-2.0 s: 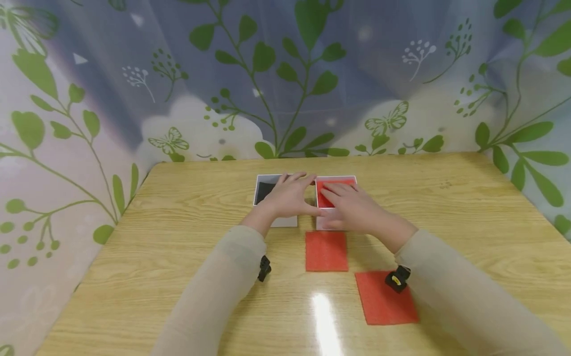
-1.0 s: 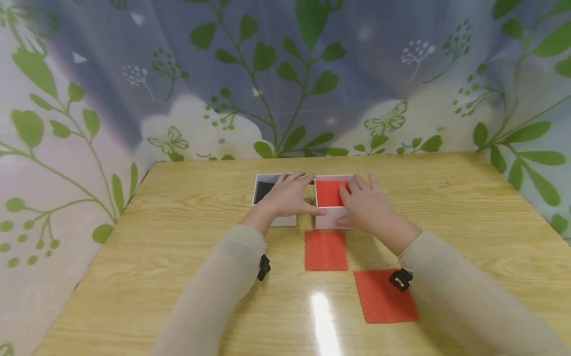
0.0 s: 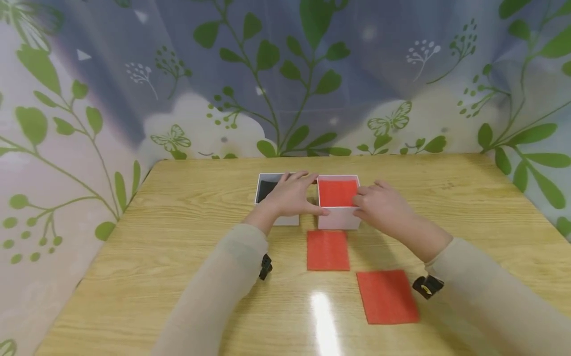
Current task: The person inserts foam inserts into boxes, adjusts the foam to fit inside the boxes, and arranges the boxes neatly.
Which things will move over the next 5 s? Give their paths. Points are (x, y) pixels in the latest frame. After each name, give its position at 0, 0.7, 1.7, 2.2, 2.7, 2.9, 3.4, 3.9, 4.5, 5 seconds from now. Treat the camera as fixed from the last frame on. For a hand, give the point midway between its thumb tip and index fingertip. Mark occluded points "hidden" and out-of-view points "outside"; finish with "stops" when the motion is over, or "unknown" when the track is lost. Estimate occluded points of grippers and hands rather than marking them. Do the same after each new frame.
red foam square: (328, 250) (328, 250) (328, 250) (328, 251) (327, 255) (327, 254) (328, 256) (333, 254) (344, 254) (351, 243)
right hand: (354, 211) (352, 211) (340, 241) (331, 249) (327, 254) (323, 253) (323, 252) (327, 249) (339, 248) (344, 238)

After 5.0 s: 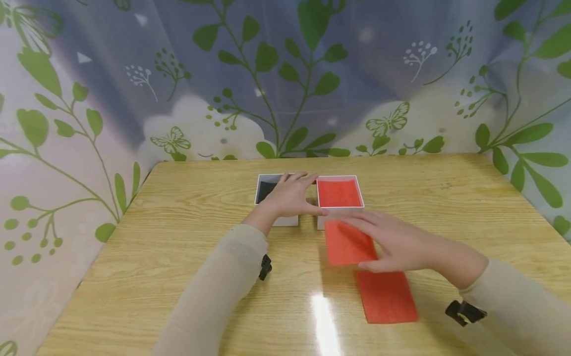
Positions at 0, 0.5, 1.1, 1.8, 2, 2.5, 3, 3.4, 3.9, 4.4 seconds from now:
red foam square: (350, 242) (354, 229) (357, 217) (353, 208) (353, 205) (348, 199) (345, 194) (343, 193) stops
right hand: (343, 238) (351, 226) (353, 217) (350, 207) (349, 205) (346, 198) (342, 191) (341, 188) stops

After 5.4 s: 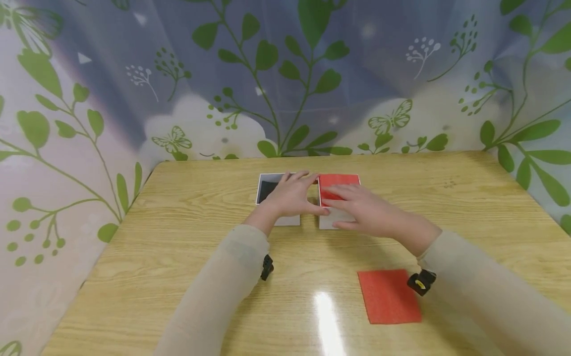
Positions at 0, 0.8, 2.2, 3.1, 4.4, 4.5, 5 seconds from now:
right hand: (326, 213) (324, 197) (338, 200) (347, 206) (330, 206) (326, 203) (324, 204)

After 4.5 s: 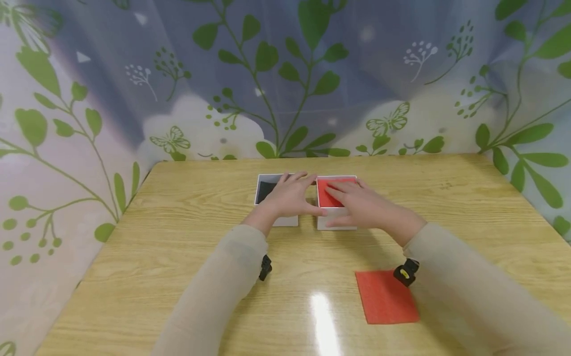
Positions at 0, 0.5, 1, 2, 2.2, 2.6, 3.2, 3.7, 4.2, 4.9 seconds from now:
right hand: (325, 204) (323, 205) (349, 207) (356, 213) (358, 215) (362, 223) (369, 255) (369, 285) (369, 290) (366, 288)

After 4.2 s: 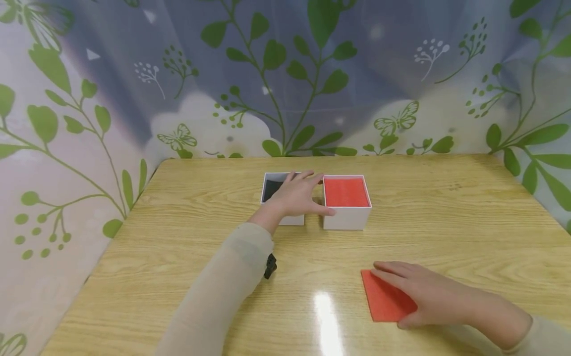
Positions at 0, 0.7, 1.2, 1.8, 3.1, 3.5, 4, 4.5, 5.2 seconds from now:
red foam square: (393, 295) (391, 293) (391, 285) (390, 271) (386, 243) (382, 235) (378, 225) (369, 215) (359, 205)
right hand: (376, 291) (373, 288) (374, 279) (374, 266) (371, 240) (370, 232) (367, 223) (359, 214) (351, 205)

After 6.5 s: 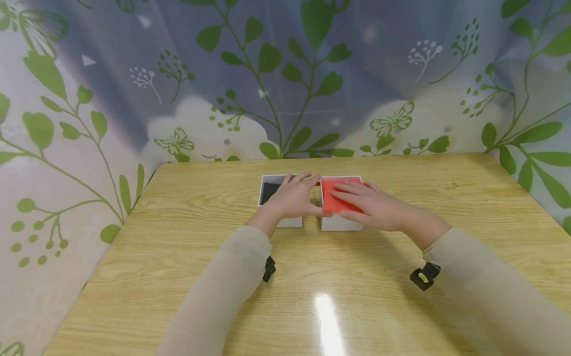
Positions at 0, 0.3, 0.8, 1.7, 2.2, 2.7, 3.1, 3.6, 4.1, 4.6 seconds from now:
right hand: (334, 202) (336, 202) (351, 198) (346, 202) (339, 202) (331, 208) (328, 210) (325, 210) (321, 205) unknown

